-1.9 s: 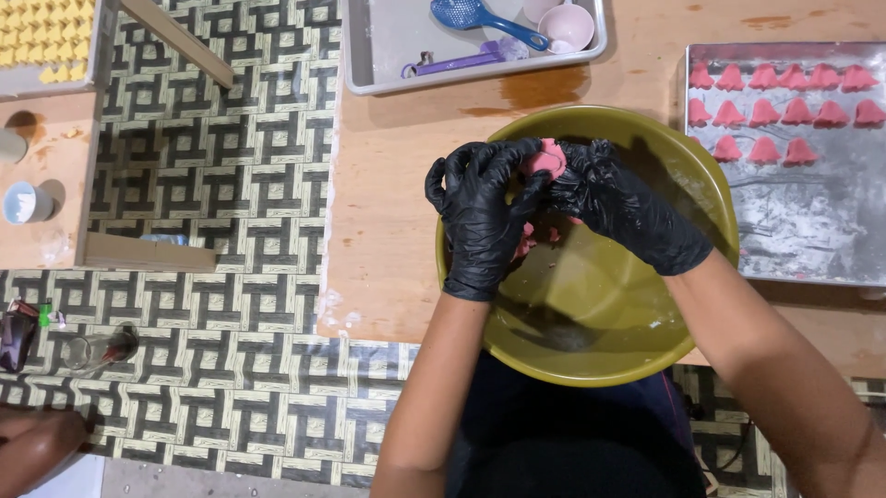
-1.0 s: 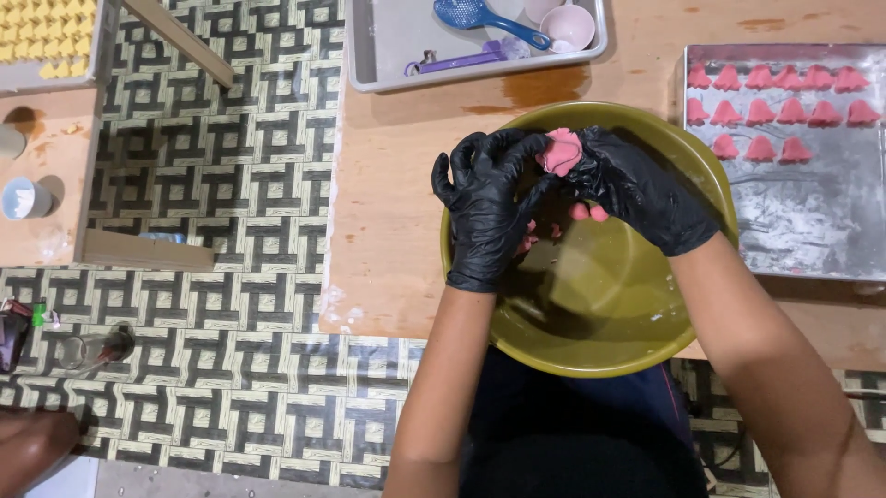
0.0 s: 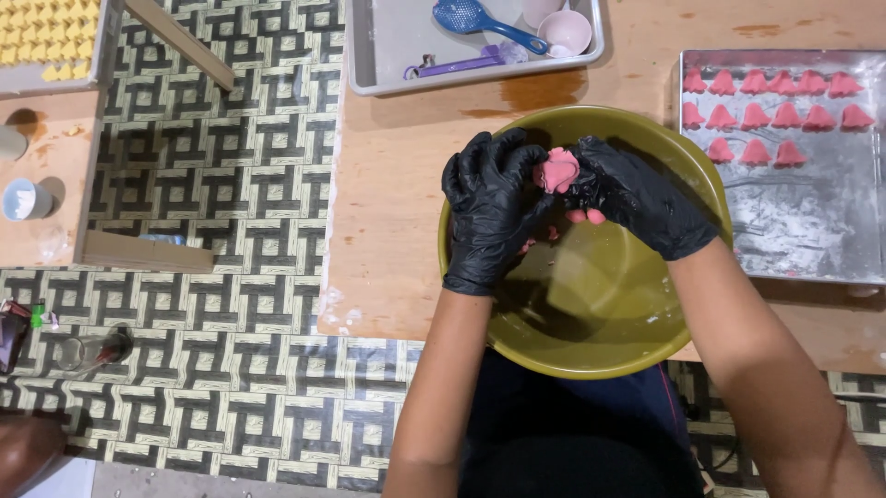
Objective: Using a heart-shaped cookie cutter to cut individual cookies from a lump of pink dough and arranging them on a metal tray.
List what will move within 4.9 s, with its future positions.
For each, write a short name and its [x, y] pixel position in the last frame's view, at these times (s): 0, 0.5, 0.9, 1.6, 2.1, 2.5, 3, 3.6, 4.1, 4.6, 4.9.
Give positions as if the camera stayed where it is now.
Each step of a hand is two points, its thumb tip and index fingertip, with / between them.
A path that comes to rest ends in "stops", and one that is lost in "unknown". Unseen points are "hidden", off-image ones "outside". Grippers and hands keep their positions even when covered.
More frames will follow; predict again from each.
heart-shaped metal cookie cutter: [558, 173] [563, 178] [529, 150] [542, 157] [558, 170] [562, 172] [545, 162] [539, 160] [557, 167] stops
pink dough cookie: [558, 172] [564, 176] [531, 146] [545, 154] [561, 167] [565, 170] [547, 159] [540, 158] [557, 165] stops
left hand: [552, 195]/[542, 154] [560, 200]/[549, 159] [543, 169]/[508, 139] [550, 175]/[522, 137] [565, 185]/[541, 145] [569, 193]/[546, 149] [556, 180]/[525, 143] [548, 176]/[521, 141] [554, 186]/[542, 143] stops
right hand: [572, 150]/[560, 183] [581, 142]/[566, 158] [543, 182]/[526, 170] [527, 212]/[522, 201] [540, 175]/[532, 162] [540, 173]/[533, 155] [530, 185]/[525, 161] [555, 145]/[549, 144] [544, 164]/[545, 160] stops

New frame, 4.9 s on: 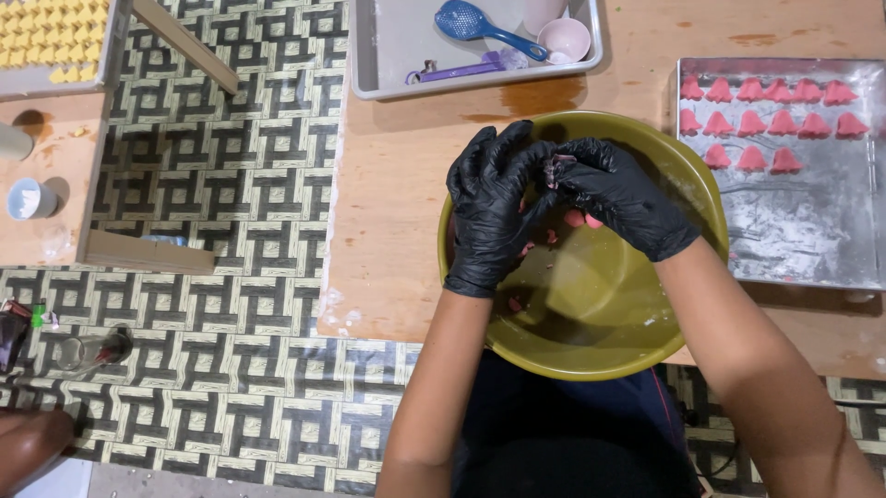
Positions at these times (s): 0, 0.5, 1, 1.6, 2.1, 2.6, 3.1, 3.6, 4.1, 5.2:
heart-shaped metal cookie cutter: [558, 170] [556, 166] [557, 171] [557, 173] [552, 174] [552, 177] [548, 175] [543, 156] [513, 147] [515, 149]
pink dough cookie: [558, 169] [554, 165] [555, 169] hidden hidden [552, 177] [543, 175] [547, 163] [570, 153] [575, 164]
left hand: [554, 187]/[547, 145] [552, 186]/[536, 151] [554, 186]/[545, 146] [553, 186]/[551, 152] [556, 186]/[550, 153] [556, 188]/[552, 153] [553, 188]/[544, 151] [548, 177]/[524, 135] [524, 168]/[490, 132] [527, 168]/[493, 133]
right hand: [545, 168]/[547, 167] [547, 166]/[548, 167] [547, 168]/[548, 167] [544, 170]/[545, 172] [547, 169]/[546, 171] [549, 170]/[548, 174] [545, 155]/[536, 173] [558, 140]/[536, 171] [572, 144]/[563, 159] [585, 133]/[567, 169]

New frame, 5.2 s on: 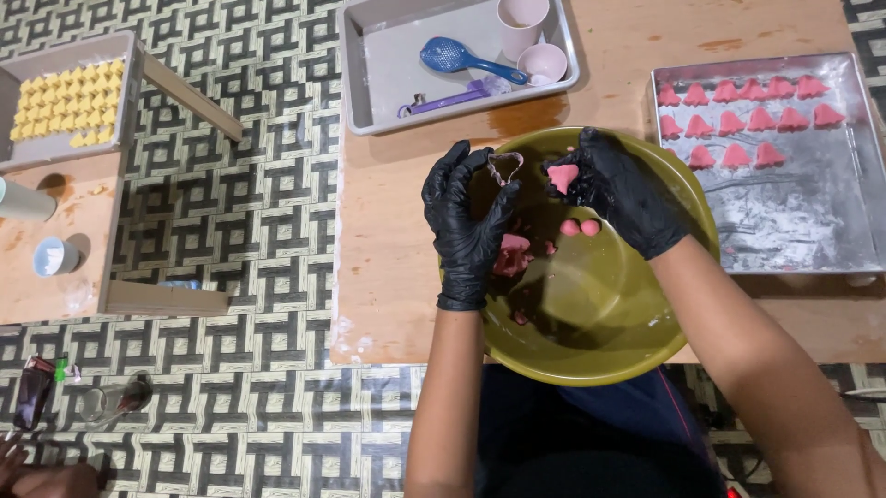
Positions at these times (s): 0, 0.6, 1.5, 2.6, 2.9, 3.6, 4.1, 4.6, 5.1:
heart-shaped metal cookie cutter: [505, 167] [507, 167] [534, 173] [534, 175] [534, 176] [496, 170] stops
pink dough cookie: [562, 176] [554, 179] [832, 126] [790, 157] stops
small pink dough piece: [590, 227] [590, 227] [590, 227] [590, 227] [590, 227] [590, 227] [574, 230] [546, 165] [540, 182]
left hand: [519, 184]/[484, 155] [520, 185]/[486, 156] [533, 190]/[515, 158] [534, 191]/[518, 160] [535, 192]/[518, 160] [510, 183]/[480, 161] stops
right hand: [570, 146]/[557, 181] [544, 187]/[546, 174] [833, 118]/[852, 110] [790, 150]/[796, 144] [810, 140]/[807, 130] [566, 204]/[568, 184] [573, 237]/[573, 224] [552, 167]/[544, 152] [537, 183]/[534, 169]

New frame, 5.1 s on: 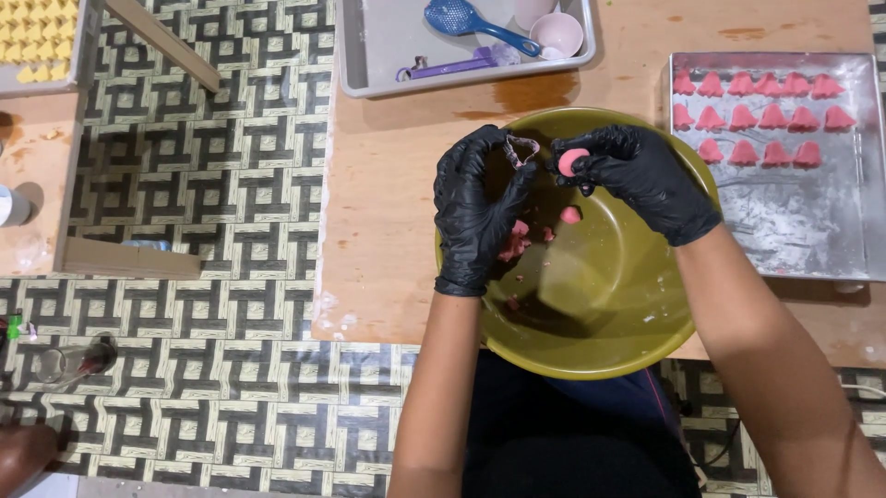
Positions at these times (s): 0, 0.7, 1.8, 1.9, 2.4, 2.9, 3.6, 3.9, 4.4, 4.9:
small pink dough piece: [572, 162] [581, 150] [595, 129] [595, 130] [606, 123] [603, 123] [610, 132] [605, 129] [603, 122] [611, 125]
right hand: [564, 162]/[562, 147] [587, 141]/[578, 138] [585, 137]/[585, 121] [585, 138]/[585, 122] [588, 130]/[592, 113] [602, 112]/[600, 109] [614, 112]/[610, 121] [609, 109]/[606, 117] [606, 110]/[602, 109] [618, 106]/[614, 112]

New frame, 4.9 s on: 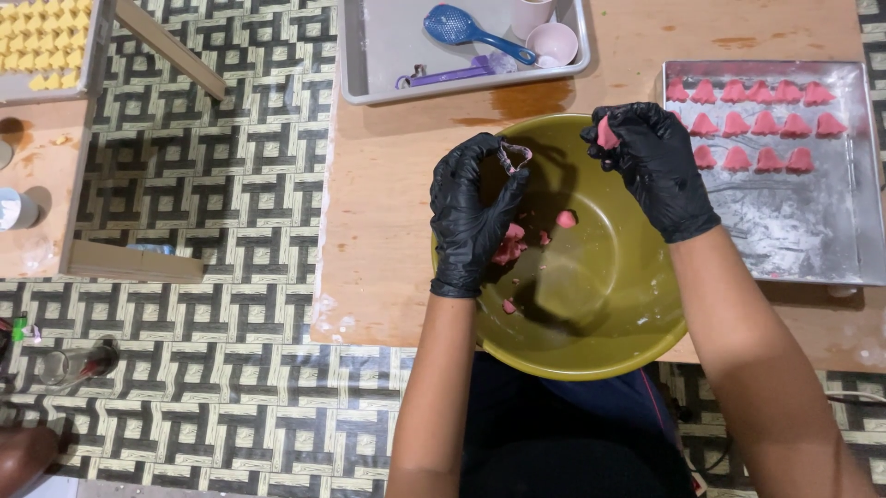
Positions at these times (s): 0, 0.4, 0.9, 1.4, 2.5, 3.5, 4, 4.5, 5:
heart-shaped metal cookie cutter: [514, 158] [515, 157] [515, 156] [513, 156] [548, 167] [548, 167] [545, 164] [540, 163] [537, 162]
small pink dough piece: [608, 131] [615, 120] [605, 124] [579, 143] [544, 167] [546, 167] [544, 164] stops
left hand: [530, 164]/[503, 142] [534, 164]/[510, 143] [535, 162]/[508, 139] [535, 161]/[507, 139] [553, 186]/[537, 143] [551, 188]/[533, 146] [544, 182]/[532, 145] [542, 180]/[528, 146] [539, 178]/[524, 149]
right hand: [614, 113]/[611, 119] [602, 123]/[608, 114] [593, 124]/[597, 112] [586, 129]/[582, 132] [542, 164]/[537, 166] [544, 154]/[535, 164] stops

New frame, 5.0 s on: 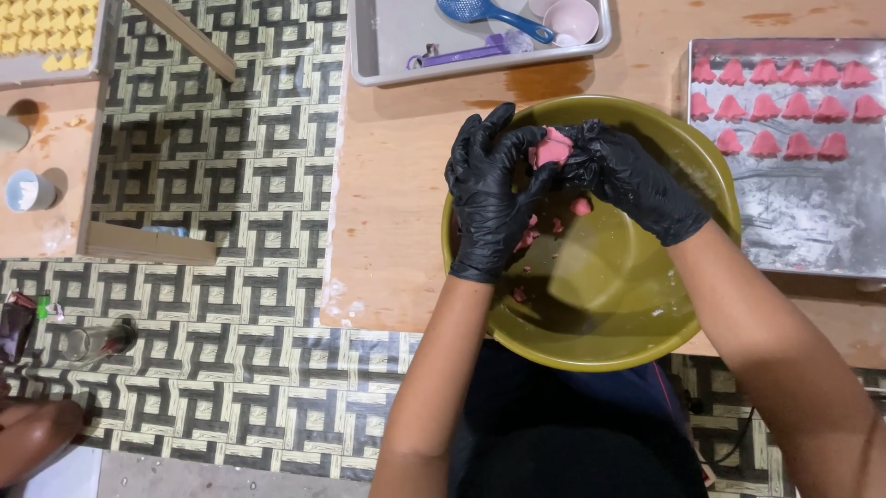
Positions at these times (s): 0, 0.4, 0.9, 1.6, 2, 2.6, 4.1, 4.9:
left hand: [554, 164]/[539, 134] [554, 165]/[538, 137] [556, 168]/[541, 134] [546, 171]/[547, 140] [549, 170]/[548, 136] [553, 176]/[547, 135] [559, 185]/[550, 136] [554, 186]/[548, 140]
right hand: [560, 140]/[545, 145] [548, 172]/[539, 152] [549, 170]/[541, 153] [567, 145]/[552, 141] [564, 162]/[557, 144] [558, 152]/[543, 144] [555, 151]/[540, 140] [552, 159]/[540, 148]

